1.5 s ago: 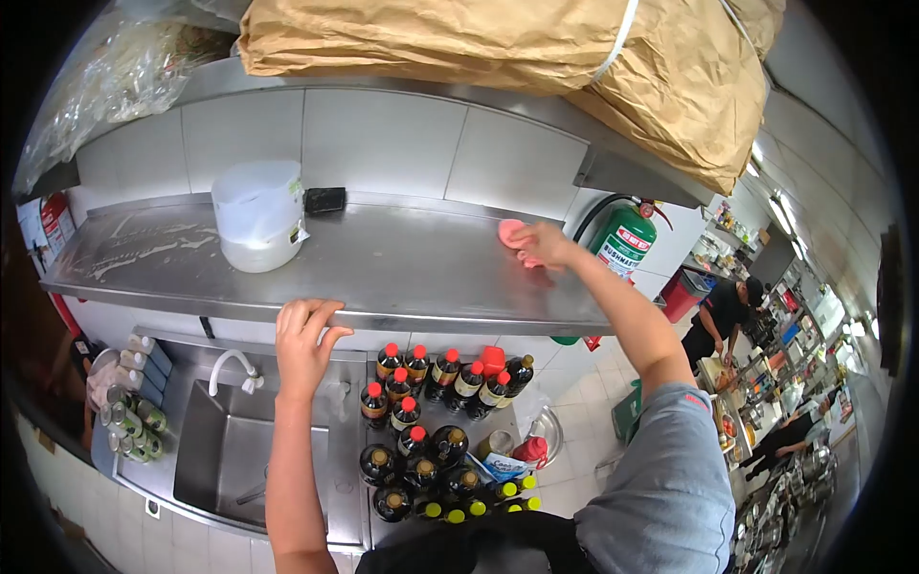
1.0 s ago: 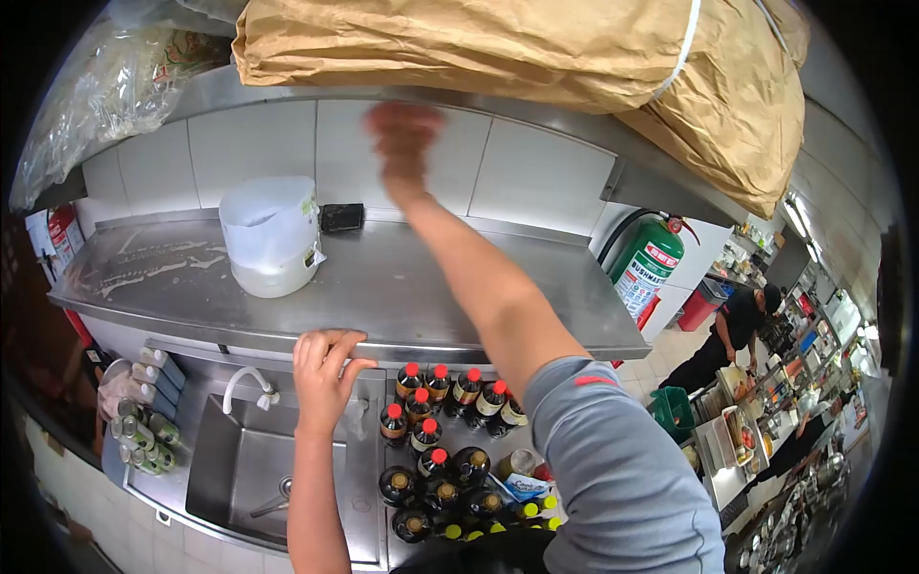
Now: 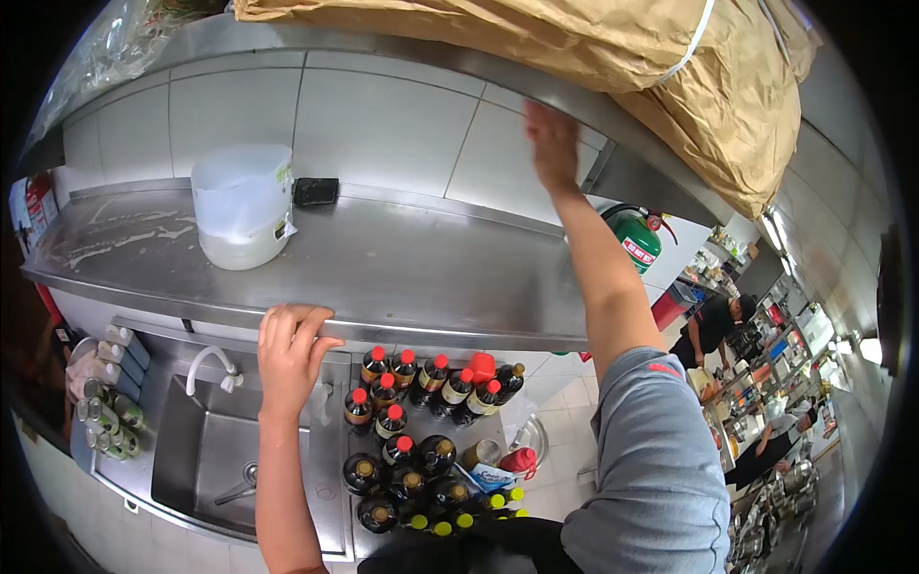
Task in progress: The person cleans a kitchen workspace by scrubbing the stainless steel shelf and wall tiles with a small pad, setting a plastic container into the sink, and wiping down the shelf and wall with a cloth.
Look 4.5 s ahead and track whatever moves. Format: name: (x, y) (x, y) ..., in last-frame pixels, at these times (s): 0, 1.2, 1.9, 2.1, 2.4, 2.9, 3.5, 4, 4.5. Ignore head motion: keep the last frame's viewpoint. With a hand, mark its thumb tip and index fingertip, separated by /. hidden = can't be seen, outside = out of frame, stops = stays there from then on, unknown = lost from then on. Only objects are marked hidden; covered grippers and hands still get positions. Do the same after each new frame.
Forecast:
pink cloth: (549, 123) (399, 174) (396, 183) (512, 218) (576, 258) (358, 223) (577, 284) (315, 302) (579, 335)
left hand: (342, 340)/(325, 313) (338, 342)/(322, 314) (342, 343)/(327, 313) (344, 343)/(327, 316) (344, 345)/(329, 318) (348, 345)/(335, 317) (301, 342)/(293, 309) (272, 332)/(256, 303) (280, 335)/(263, 307)
right hand: (536, 128)/(530, 115) (386, 205)/(395, 170) (392, 196)/(400, 180) (492, 239)/(507, 224) (564, 249)/(563, 258) (338, 206)/(353, 205) (573, 282)/(568, 275) (289, 321)/(285, 300) (572, 352)/(581, 328)

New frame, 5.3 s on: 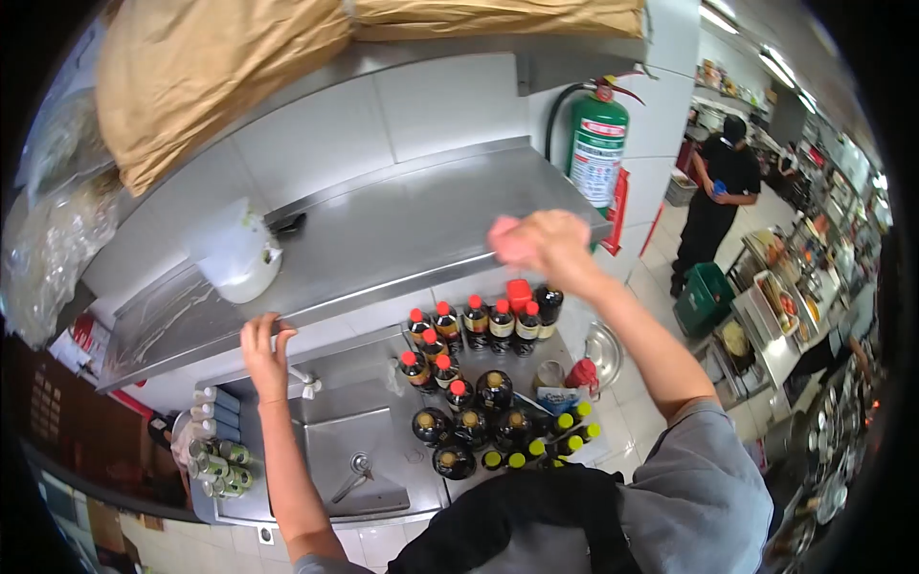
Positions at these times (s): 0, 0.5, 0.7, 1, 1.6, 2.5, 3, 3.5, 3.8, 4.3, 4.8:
pink cloth: (517, 240) (385, 202) (317, 267) (529, 175) (475, 113) (251, 109) (281, 82) (479, 41) (368, 50) (422, 72) (231, 156)
right hand: (514, 265)/(509, 242) (342, 206)/(333, 219) (298, 280)/(294, 263) (504, 169)/(503, 175) (475, 93)/(469, 84) (264, 107)/(243, 109) (303, 37)/(274, 50) outside (406, 4)/(365, 14) (423, 33)/(423, 22) (244, 172)/(226, 170)

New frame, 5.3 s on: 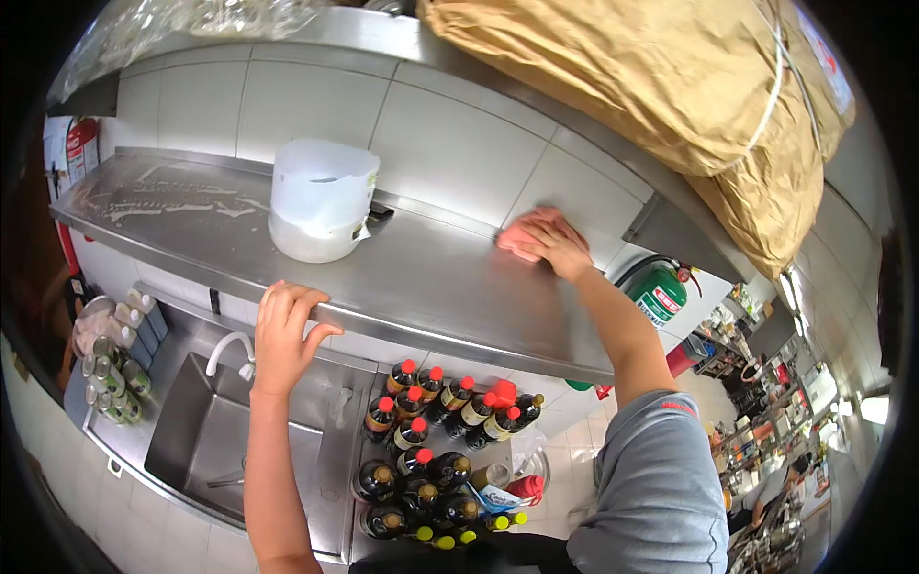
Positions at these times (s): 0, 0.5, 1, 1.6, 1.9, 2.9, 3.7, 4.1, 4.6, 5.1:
pink cloth: (538, 234) (523, 270) (608, 328) (385, 319) (611, 374) (582, 341) stops
translucent white plastic container: (322, 201) (322, 201) (322, 201) (322, 201) (322, 201) (322, 201) (312, 200) (310, 213) (340, 230) (342, 233)
left hand: (341, 329)/(320, 299) (348, 331)/(326, 299) (342, 332)/(322, 298) (331, 327)/(311, 296) (339, 328)/(319, 297) (423, 218)/(371, 157) (274, 205)/(277, 214) (261, 203)/(271, 224) (291, 182)/(273, 239) (283, 217)/(274, 240)
right hand: (543, 252)/(521, 244) (489, 261)/(492, 262) (589, 319)/(588, 306) (374, 347)/(362, 306) (595, 380)/(603, 359) (580, 321)/(582, 290) (539, 336)/(536, 310) (540, 333)/(537, 311) (384, 264)/(405, 186) (356, 241)/(384, 226)

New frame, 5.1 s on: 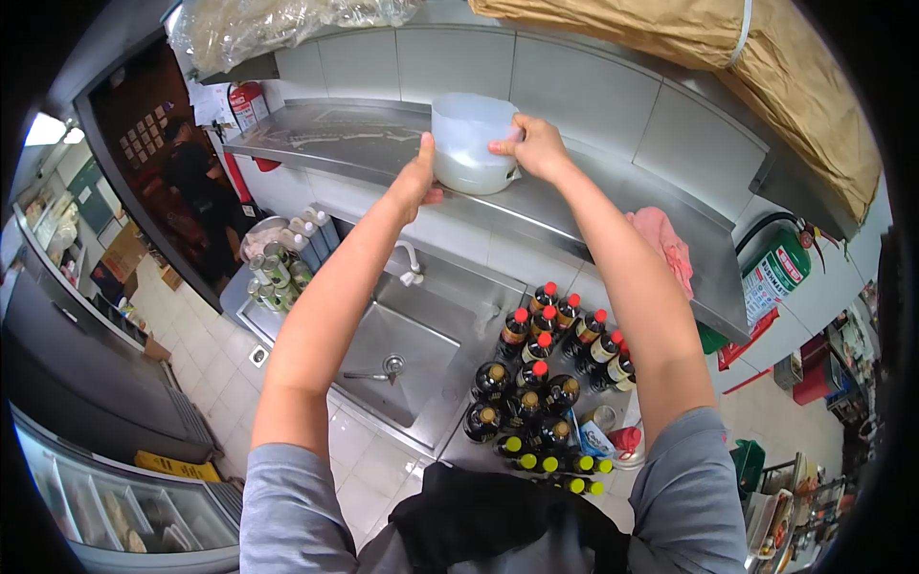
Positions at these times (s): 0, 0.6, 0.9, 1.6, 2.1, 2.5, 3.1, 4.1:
translucent white plastic container: (475, 143) (454, 142) (380, 213) (433, 337) (477, 324) stops
small dark scouring pad: (517, 140) (517, 140) (517, 140) (517, 140) (517, 140) (517, 140) (518, 144) (463, 310)
left hand: (428, 129)/(429, 152) (391, 86)/(432, 127) (333, 207)/(368, 218) (420, 356)/(414, 345) (470, 336)/(453, 333) (469, 325)/(447, 320) (507, 133)/(513, 127) (451, 303)/(440, 298)
right hand: (485, 149)/(509, 140) (477, 137)/(495, 120) (410, 252)/(425, 223) (640, 244)/(642, 224) stops

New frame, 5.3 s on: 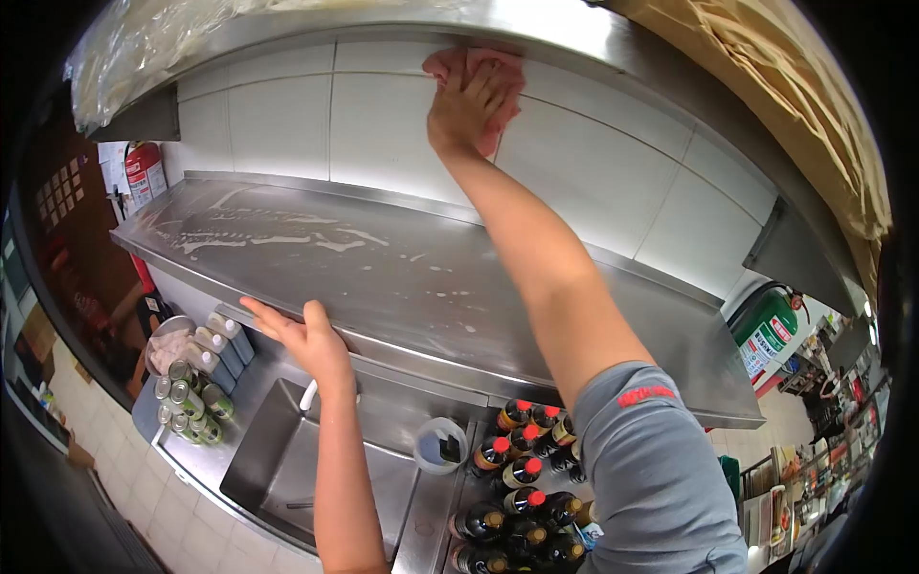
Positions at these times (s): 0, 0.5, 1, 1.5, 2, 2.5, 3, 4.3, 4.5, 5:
pink cloth: (477, 89) (385, 172) (438, 176) (710, 278) (577, 164) (732, 250) (710, 272) (711, 288) (639, 258) (695, 262)
left hand: (307, 306)/(244, 299) (304, 306)/(241, 297) (304, 303)/(240, 294) (297, 301)/(241, 295) (290, 303)/(238, 293) (288, 300)/(236, 292) (286, 299)/(231, 289) (279, 294)/(228, 287) stops
right hand: (442, 82)/(463, 57) (360, 195)/(347, 169) (438, 195)/(411, 188) (706, 297)/(687, 285) (577, 182)/(564, 162) (743, 227)/(762, 228) (728, 259)/(742, 278) (712, 274)/(723, 283) (644, 239)/(664, 244) (693, 254)/(717, 248)

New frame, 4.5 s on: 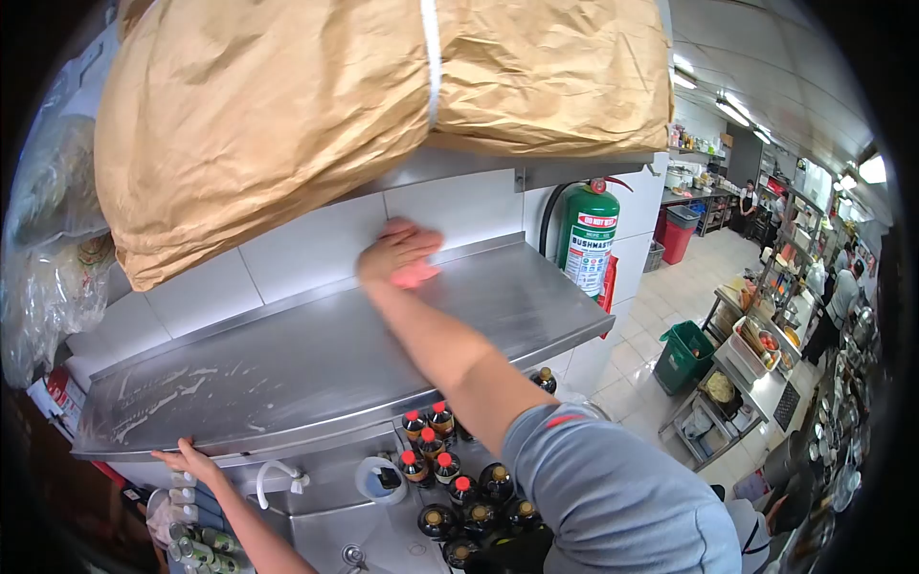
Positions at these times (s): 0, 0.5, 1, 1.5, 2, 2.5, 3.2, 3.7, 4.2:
pink cloth: (411, 253) (471, 218) (462, 212) (482, 229) (501, 221) (490, 221) (484, 199) (360, 189) (184, 273)
left hand: (177, 438)/(152, 449) (174, 438)/(153, 451) (175, 436)/(153, 451) (177, 436)/(153, 451) (175, 430)/(148, 449) (381, 408)/(366, 396) (373, 415)/(361, 401) (365, 408)/(359, 402) (360, 409)/(351, 402)
right hand: (404, 236)/(428, 226) (466, 213)/(483, 194) (459, 218)/(480, 199) (469, 240)/(488, 222) (475, 218)/(496, 205) (473, 224)/(491, 202) (458, 202)/(466, 174) (309, 178)/(334, 156) (179, 306)/(174, 286)

